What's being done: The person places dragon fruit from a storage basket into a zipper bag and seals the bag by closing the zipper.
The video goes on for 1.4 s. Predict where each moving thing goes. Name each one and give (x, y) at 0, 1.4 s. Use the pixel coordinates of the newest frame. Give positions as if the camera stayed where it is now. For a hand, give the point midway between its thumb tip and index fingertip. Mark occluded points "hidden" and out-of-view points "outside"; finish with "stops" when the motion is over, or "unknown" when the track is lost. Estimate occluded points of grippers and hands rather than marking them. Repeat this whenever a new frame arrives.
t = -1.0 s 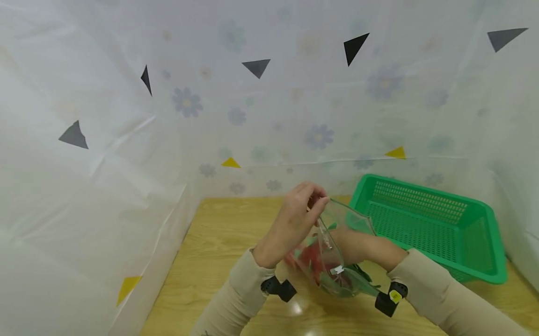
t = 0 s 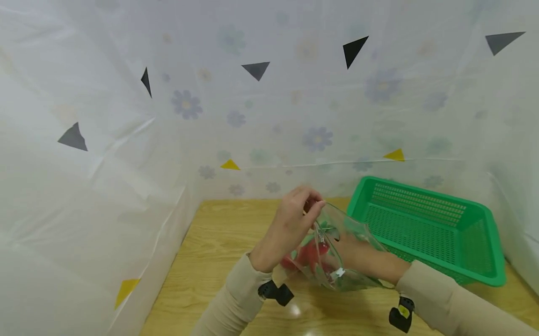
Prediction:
clear zipper bag with green cartoon print: (330, 250) (314, 262)
left hand: (327, 204) (316, 199)

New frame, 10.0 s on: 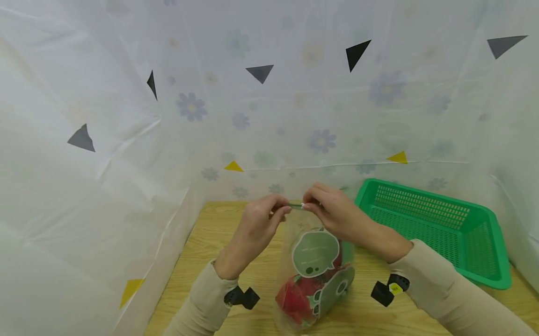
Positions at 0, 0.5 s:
right hand: (306, 207) (317, 210)

